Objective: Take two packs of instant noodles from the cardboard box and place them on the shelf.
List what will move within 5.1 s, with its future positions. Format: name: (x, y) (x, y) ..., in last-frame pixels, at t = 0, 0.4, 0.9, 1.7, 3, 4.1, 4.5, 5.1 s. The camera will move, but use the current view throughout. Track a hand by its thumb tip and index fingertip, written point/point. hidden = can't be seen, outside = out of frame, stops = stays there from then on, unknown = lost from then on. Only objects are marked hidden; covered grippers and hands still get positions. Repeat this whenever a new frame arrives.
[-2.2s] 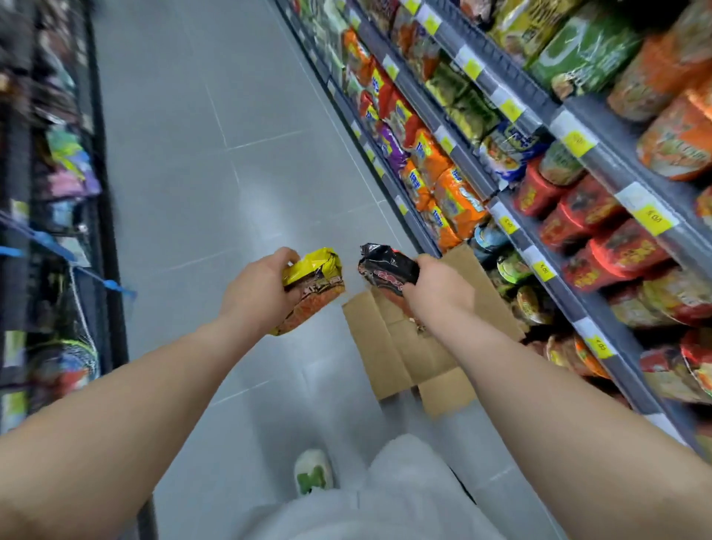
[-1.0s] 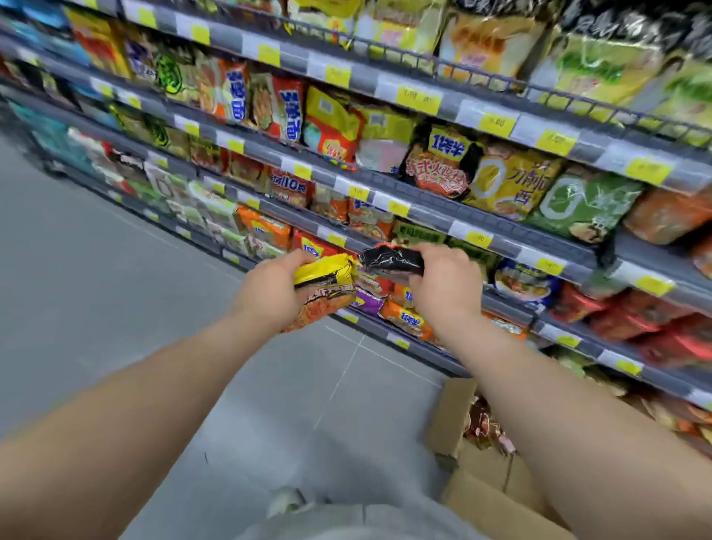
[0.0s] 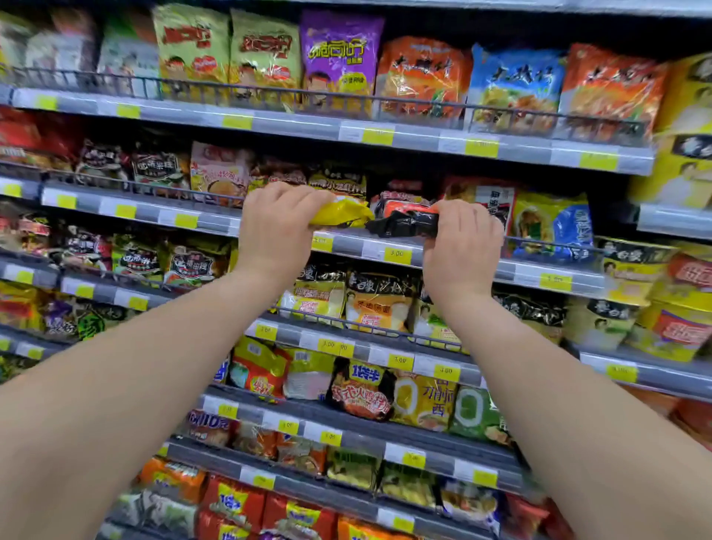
yellow and black noodle pack: (338, 213) (333, 194) (337, 192) (323, 191) hidden hidden hidden hidden
black and red noodle pack: (405, 219) (380, 199) (389, 198) (385, 197) hidden hidden hidden hidden
left hand: (298, 222)/(325, 196) (300, 191)/(321, 173) (316, 176)/(328, 157) (327, 206)/(330, 204) outside outside outside outside
right hand: (444, 237)/(442, 209) (410, 214)/(405, 187) (411, 193)/(414, 170) (362, 208)/(376, 201) outside outside outside outside

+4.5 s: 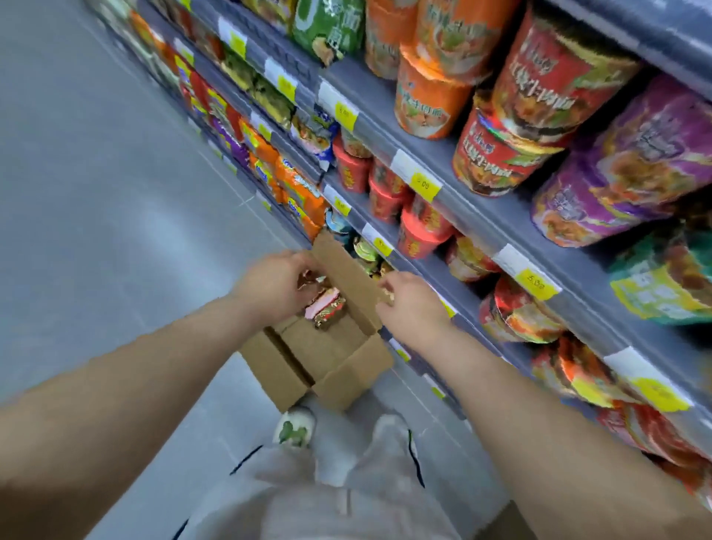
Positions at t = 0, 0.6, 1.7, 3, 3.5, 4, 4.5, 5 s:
gold and red noodle pack: (330, 313) (330, 313) (329, 322) (324, 309) (92, 341) outside outside outside
pink noodle pack: (322, 303) (322, 303) (326, 297) (258, 335) outside outside outside outside
left hand: (315, 285)/(317, 269) (305, 317)/(301, 308) (322, 310)/(316, 296) (249, 343)/(235, 336) outside outside outside outside
right hand: (383, 300)/(380, 285) (352, 315)/(347, 306) (341, 315)/(339, 318) (343, 311)/(348, 299) (108, 342)/(113, 325) outside outside outside

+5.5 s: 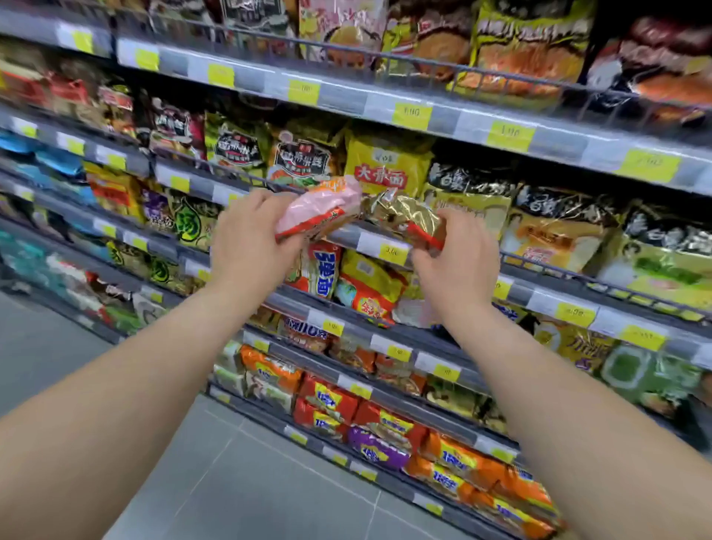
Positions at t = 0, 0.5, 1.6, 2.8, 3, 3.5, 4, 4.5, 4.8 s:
gold and red noodle pack: (405, 219) (406, 49) (394, 23) (407, 42) (407, 42) hidden hidden hidden hidden
pink noodle pack: (319, 210) (310, 31) (309, 5) (330, 31) (330, 31) hidden hidden hidden hidden
left hand: (299, 231)/(290, 199) (268, 52)/(275, 5) (290, 17)/(298, 1) (382, 206)/(400, 179) (500, 468)/(530, 431) outside outside outside outside
right hand: (421, 242)/(436, 209) (413, 93)/(423, 45) (410, 25)/outside (423, 224)/(444, 214) outside/(595, 500) unknown

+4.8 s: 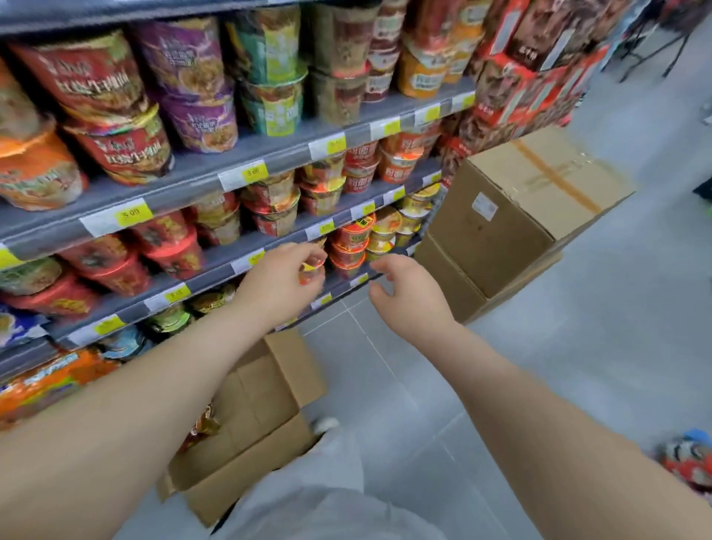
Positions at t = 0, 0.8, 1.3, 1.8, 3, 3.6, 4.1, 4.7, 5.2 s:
dark red noodle pack: (195, 434) (195, 434) (195, 434) (195, 434) (189, 412) (132, 403) outside hidden hidden
amber noodle pack: (207, 422) (207, 422) (207, 422) (207, 422) (226, 392) (170, 349) (51, 404) outside hidden
left hand: (322, 272)/(327, 253) (174, 265)/(157, 256) (144, 387)/(127, 389) (180, 421)/(170, 422) (198, 424)/(178, 419) (150, 407)/(107, 413) outside unknown
right hand: (376, 279)/(374, 269) (214, 226)/(199, 225) (172, 332)/(158, 335) (201, 388)/(186, 394) (233, 383)/(218, 383) (187, 347)/(171, 330) (90, 400)/(49, 376) outside unknown

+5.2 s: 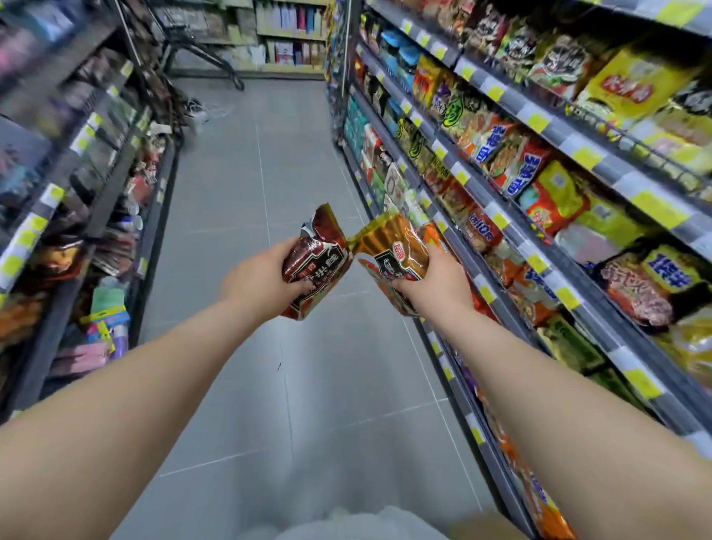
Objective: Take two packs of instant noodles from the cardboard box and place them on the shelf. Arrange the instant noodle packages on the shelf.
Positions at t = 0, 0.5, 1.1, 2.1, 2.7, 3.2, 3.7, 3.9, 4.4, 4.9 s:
dark red noodle pack: (316, 263) (333, 110) outside outside outside outside outside outside outside hidden
amber noodle pack: (393, 255) (385, 97) outside outside outside outside outside outside outside hidden
left hand: (311, 278)/(301, 233) (324, 117)/(324, 85) outside outside outside outside outside outside outside outside
right hand: (389, 277)/(409, 260) (390, 123)/(404, 112) (468, 9)/outside outside outside outside outside outside outside outside

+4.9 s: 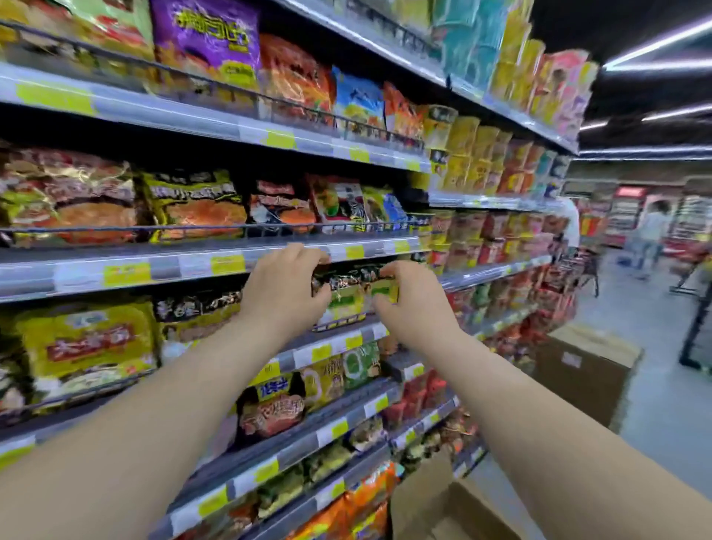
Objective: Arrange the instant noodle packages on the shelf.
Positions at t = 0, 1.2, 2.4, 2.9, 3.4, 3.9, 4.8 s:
red and white noodle pack: (338, 205) (346, 208) (371, 196) (357, 202) (358, 203) (355, 205) (377, 217)
yellow and blue noodle pack: (384, 208) (384, 208) (427, 195) (422, 204) (418, 203) (409, 202) (420, 219)
left hand: (329, 279)/(326, 255) (354, 201)/(320, 186) (358, 189)/(356, 179) (343, 200)/(331, 193) (339, 202)/(333, 175) (351, 212)/(339, 208) (367, 359)/(354, 343)
right hand: (375, 289)/(380, 265) (379, 208)/(394, 199) (432, 198)/(434, 179) (415, 193)/(405, 184) (402, 202)/(401, 193) (374, 214)/(364, 205) (396, 343)/(391, 327)

